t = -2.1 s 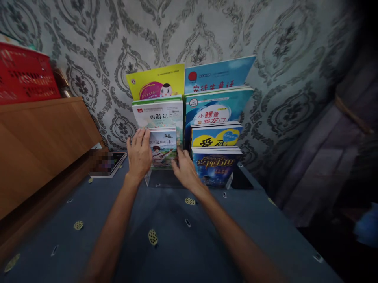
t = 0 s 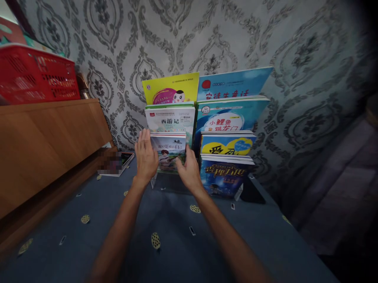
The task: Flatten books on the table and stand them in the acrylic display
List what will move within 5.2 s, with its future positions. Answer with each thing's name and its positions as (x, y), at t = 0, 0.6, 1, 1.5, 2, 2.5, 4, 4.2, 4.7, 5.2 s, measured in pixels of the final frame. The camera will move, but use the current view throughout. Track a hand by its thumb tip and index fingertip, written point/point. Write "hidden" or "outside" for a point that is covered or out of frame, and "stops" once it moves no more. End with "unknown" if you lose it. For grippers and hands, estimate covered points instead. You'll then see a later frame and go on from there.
left hand: (153, 148)/(150, 129) (156, 146)/(162, 132) (157, 145)/(161, 132) (153, 149)/(158, 131) (151, 149)/(155, 131) (150, 149)/(156, 131) (157, 173)/(168, 160) (159, 175)/(167, 163) (155, 184)/(163, 171) (140, 190)/(146, 185)
right hand: (177, 158)/(184, 139) (178, 157)/(184, 140) (179, 157)/(184, 138) (181, 156)/(186, 137) (180, 155)/(186, 133) (179, 150)/(178, 131) (181, 148)/(174, 131) (182, 149)/(175, 133) (182, 151)/(174, 133) (170, 196)/(154, 186)

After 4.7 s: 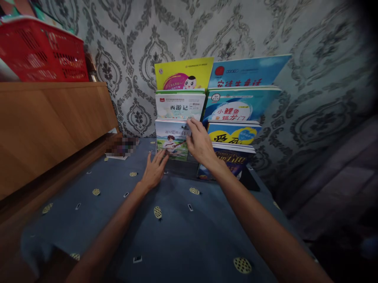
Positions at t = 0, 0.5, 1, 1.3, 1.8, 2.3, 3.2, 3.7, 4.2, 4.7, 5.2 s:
black and orange animal book with lion cover: (122, 147) (122, 147) (122, 147) (122, 147) (122, 147) (122, 147) (119, 150) (119, 151) (118, 152) (120, 157) (123, 163)
left hand: (160, 166)/(169, 156) (146, 172)/(151, 167) (145, 174)/(148, 172) (149, 151)/(148, 142) (162, 140)/(159, 126) (162, 142)/(158, 127) (126, 158)/(123, 152) (124, 159)/(123, 156) (120, 158)/(122, 157) (128, 162)/(128, 156) (128, 169)/(128, 166)
right hand: (189, 136)/(183, 119) (175, 176)/(161, 165) (173, 197)/(167, 190) (181, 167)/(187, 150) (181, 145)/(190, 131) (182, 146)/(192, 130) (172, 196)/(166, 190) stops

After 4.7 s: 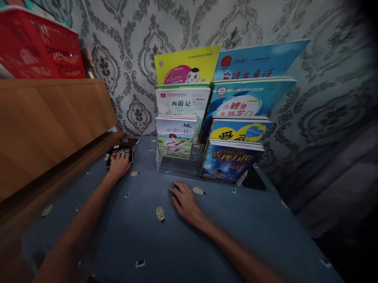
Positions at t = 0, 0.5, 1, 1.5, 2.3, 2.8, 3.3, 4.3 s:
black and orange animal book with lion cover: (120, 156) (123, 163) (128, 173) (133, 180) (177, 213) (181, 214) (180, 213) (190, 212)
left hand: (129, 161)/(128, 155) (129, 169)/(129, 165) (129, 161)/(125, 158) (130, 167)/(126, 166) (159, 185)/(154, 190) (160, 187)/(164, 183) (160, 188)/(164, 184) (187, 204)/(190, 196)
right hand: (174, 197)/(168, 190) (173, 196)/(167, 190) (173, 197)/(167, 190) (173, 197)/(168, 191) (178, 193)/(171, 189) (170, 202)/(164, 192) (196, 207)/(189, 195) (202, 203)/(198, 200)

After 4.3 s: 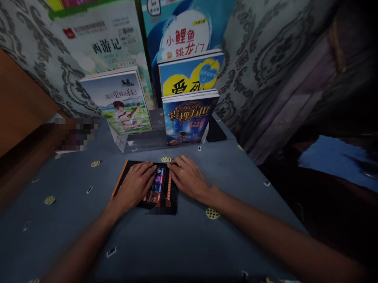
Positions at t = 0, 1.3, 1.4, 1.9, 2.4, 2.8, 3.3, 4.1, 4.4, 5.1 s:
black and orange animal book with lion cover: (147, 186) (142, 198) (140, 198) (141, 195) (141, 197) (141, 198) (144, 197) (144, 180) (143, 177) (141, 174)
left hand: (154, 176)/(158, 167) (135, 176)/(137, 166) (137, 175)/(139, 164) (132, 173)/(129, 163) (134, 174)/(138, 166) (142, 174)/(154, 162) (158, 201)/(159, 179) (155, 215)/(159, 186) (154, 211)/(158, 183) (140, 165)/(139, 155)
right hand: (170, 169)/(167, 168) (159, 204)/(157, 201) (157, 195)/(156, 190) (156, 169)/(156, 162) (157, 169)/(155, 163) (156, 169)/(155, 163) (157, 170)/(156, 162) (160, 165)/(156, 157) stops

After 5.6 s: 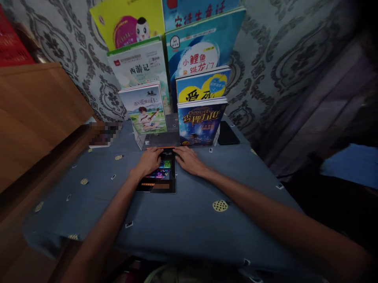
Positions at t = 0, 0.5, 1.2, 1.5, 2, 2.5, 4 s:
left hand: (160, 157)/(165, 151) (164, 164)/(176, 162) (162, 186)/(179, 188) (157, 175)/(170, 173) (144, 169)/(152, 163) (147, 168)/(151, 163) (149, 164)/(149, 158)
right hand: (176, 157)/(172, 151) (177, 156)/(172, 151) (177, 157)/(171, 151) (175, 157)/(172, 154) (167, 197)/(163, 192) (168, 192)/(161, 192) (170, 190)/(168, 176)

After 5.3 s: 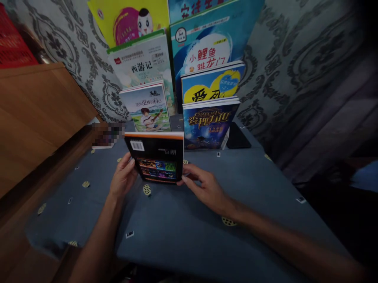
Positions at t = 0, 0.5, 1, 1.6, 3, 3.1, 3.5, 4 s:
black and orange animal book with lion cover: (157, 160) (165, 186) (166, 180) (167, 179) (167, 174) stops
left hand: (137, 158)/(139, 151) (152, 172)/(154, 176) (152, 167)/(158, 165) (153, 163)/(159, 158) (154, 158)/(159, 154) (153, 158)/(158, 154) (154, 161)/(160, 152) (164, 159)/(170, 153)
right hand: (183, 176)/(173, 169) (184, 178)/(175, 177) (185, 174)/(175, 170) (184, 173)/(174, 169) (173, 163)/(168, 157) (176, 162)/(172, 155) (181, 162)/(176, 155) (182, 161)/(178, 155)

